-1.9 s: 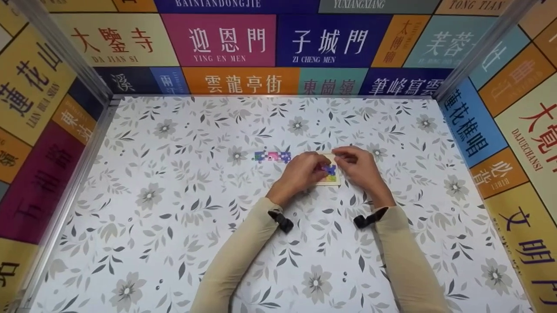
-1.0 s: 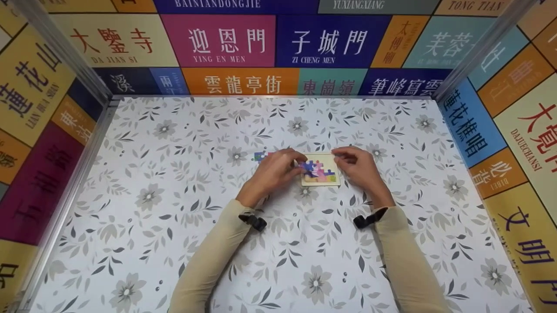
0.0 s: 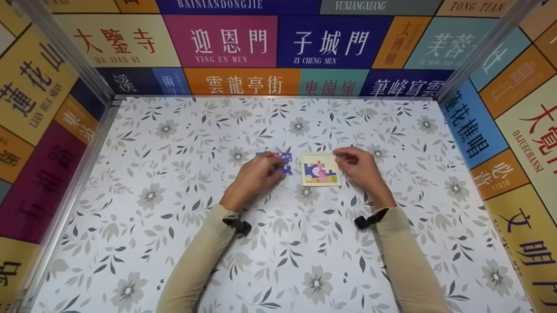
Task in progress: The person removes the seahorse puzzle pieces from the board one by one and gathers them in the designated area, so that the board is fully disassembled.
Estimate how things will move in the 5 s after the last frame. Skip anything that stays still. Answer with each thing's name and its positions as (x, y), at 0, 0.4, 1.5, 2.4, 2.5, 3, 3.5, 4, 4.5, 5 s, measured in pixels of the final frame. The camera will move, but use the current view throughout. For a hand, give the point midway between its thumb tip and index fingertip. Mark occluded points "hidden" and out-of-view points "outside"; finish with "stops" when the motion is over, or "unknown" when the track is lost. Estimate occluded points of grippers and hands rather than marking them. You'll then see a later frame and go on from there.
left hand: (289, 166) (289, 167) (290, 165) (328, 166) (328, 168) (327, 169) (327, 168) (328, 166) (328, 163) (325, 162)

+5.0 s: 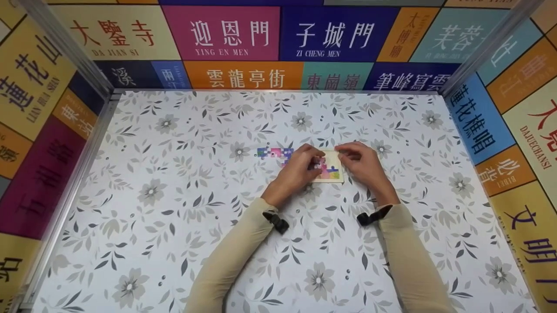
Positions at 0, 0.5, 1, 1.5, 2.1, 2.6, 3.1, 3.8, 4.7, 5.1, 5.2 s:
pink seahorse body puzzle piece: (319, 163) (318, 162) (309, 162) (295, 160) (283, 160) (276, 162) (278, 165) (278, 164) hidden hidden hidden
left hand: (328, 158) (327, 157) (316, 155) (301, 155) (288, 155) (280, 159) (281, 161) (281, 162) (307, 160) (317, 160) (318, 162)

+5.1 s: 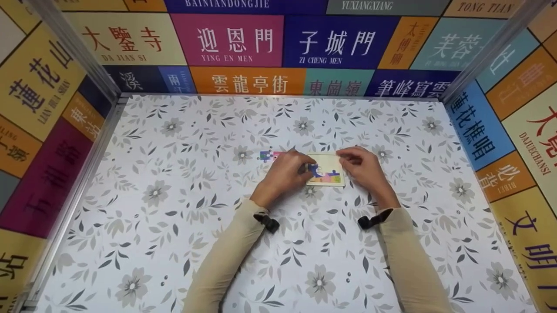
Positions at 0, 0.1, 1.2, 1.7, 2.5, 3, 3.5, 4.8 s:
blue and white puzzle piece: (312, 168) (312, 169) (313, 168) (312, 168) (308, 162) (297, 162) (285, 161) (266, 168)
left hand: (319, 164) (320, 166) (319, 165) (320, 166) (315, 158) (304, 159) (290, 158) (269, 167)

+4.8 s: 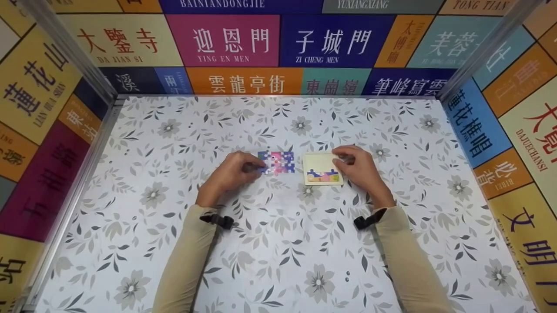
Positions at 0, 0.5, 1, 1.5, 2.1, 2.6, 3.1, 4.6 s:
left hand: (267, 167) (266, 166) (267, 166) (289, 171) (321, 180) (335, 177) (337, 176) (337, 171)

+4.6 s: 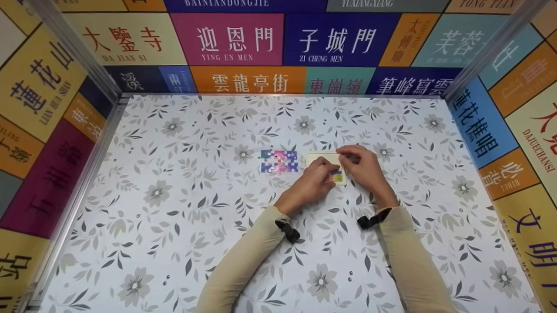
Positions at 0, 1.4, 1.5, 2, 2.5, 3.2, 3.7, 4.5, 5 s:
green and blue puzzle piece: (337, 176) (338, 175) (338, 175) (336, 175) (317, 172) (301, 172) (293, 178) stops
left hand: (341, 171) (341, 170) (342, 171) (341, 172) (325, 168) (307, 167) (298, 173) stops

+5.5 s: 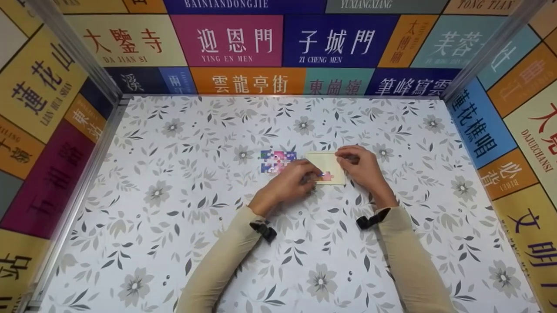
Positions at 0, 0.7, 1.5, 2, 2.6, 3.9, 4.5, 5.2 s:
pink and orange puzzle piece: (327, 177) (326, 177) (327, 176) (328, 176) (327, 175) (315, 169) (302, 169) (283, 172)
left hand: (322, 174) (331, 174) (332, 171) (332, 170) (332, 170) (319, 165) (305, 164) (289, 168)

